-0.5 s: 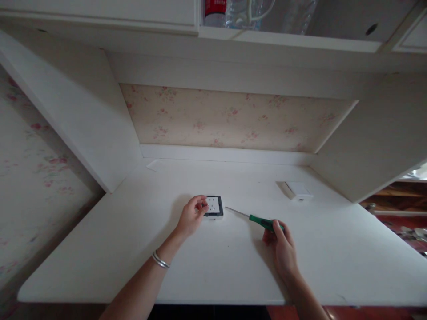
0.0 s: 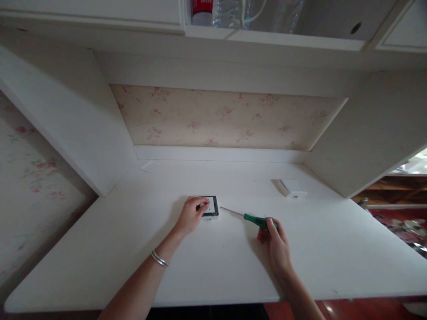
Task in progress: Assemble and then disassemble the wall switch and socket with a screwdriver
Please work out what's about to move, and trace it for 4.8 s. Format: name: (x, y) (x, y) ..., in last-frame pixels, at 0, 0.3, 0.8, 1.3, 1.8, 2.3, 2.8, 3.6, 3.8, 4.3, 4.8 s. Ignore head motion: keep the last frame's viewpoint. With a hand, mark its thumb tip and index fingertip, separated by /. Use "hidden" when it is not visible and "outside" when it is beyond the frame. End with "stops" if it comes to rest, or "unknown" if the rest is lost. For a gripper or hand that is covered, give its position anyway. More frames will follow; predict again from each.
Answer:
green-handled screwdriver: (250, 218) (250, 218) (250, 218) (250, 218) (250, 218) (249, 218) (252, 218) (228, 179) (226, 179) stops
left hand: (207, 205)/(210, 203) (212, 206)/(212, 204) (215, 204)/(216, 202) (213, 205)/(216, 204) (215, 205)/(217, 205) (215, 204)/(217, 203) (205, 216)/(201, 193) (204, 220)/(201, 196) stops
right hand: (269, 221)/(265, 221) (269, 220)/(265, 221) (269, 220)/(265, 220) (269, 220)/(265, 220) (269, 220)/(265, 220) (269, 220)/(265, 220) (273, 219)/(269, 219) (231, 163)/(232, 168) (228, 164)/(230, 168) stops

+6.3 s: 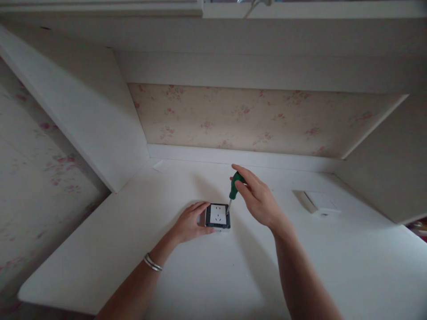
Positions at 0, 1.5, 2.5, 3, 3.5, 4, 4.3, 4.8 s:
right hand: (238, 184)/(232, 168) (234, 186)/(228, 176) (236, 187)/(230, 176) stops

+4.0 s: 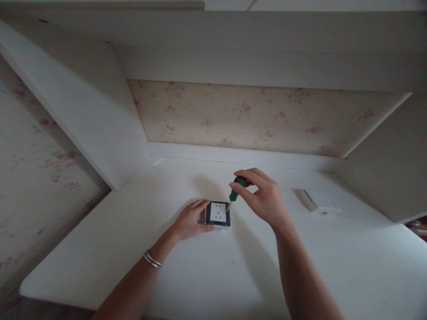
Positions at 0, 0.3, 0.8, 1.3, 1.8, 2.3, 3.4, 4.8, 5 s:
right hand: (237, 184)/(233, 174) (238, 184)/(231, 174) (236, 184)/(234, 174) (234, 185)/(232, 172) (238, 182)/(233, 170) (240, 183)/(234, 170) (227, 185)/(236, 177) (226, 193)/(230, 182) (226, 194)/(228, 185)

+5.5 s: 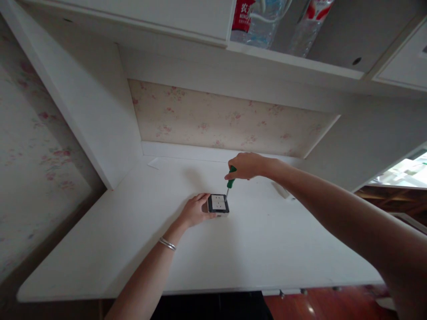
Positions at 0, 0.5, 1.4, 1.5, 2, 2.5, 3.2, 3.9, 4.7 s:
right hand: (228, 180)/(234, 174) (229, 180)/(229, 170) (233, 180)/(245, 176) (236, 182)/(241, 175) (234, 180)/(239, 173) (236, 181)/(242, 176) (236, 180)/(237, 172) (234, 179)/(239, 173) (237, 181)/(236, 174)

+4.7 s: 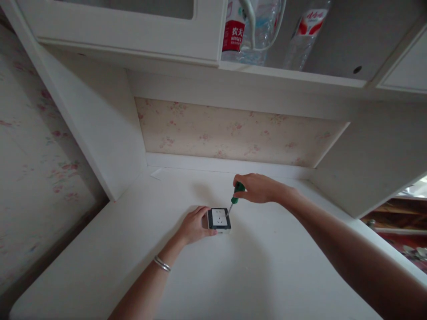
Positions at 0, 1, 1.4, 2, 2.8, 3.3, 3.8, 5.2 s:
green-handled screwdriver: (236, 197) (226, 197) (219, 198) (214, 200) (212, 205) (225, 193) (245, 213) (156, 214)
left hand: (216, 234)/(212, 210) (216, 234)/(213, 210) (217, 234)/(213, 209) (217, 233)/(213, 209) (216, 233)/(212, 211) (216, 233)/(212, 209) (215, 230)/(212, 206) (150, 216)/(150, 210)
right hand: (236, 195)/(236, 187) (228, 192)/(230, 186) (222, 196)/(223, 190) (214, 200)/(216, 191) (201, 190)/(217, 186) (223, 178)/(236, 184) (253, 215)/(247, 219) (226, 272)/(220, 276)

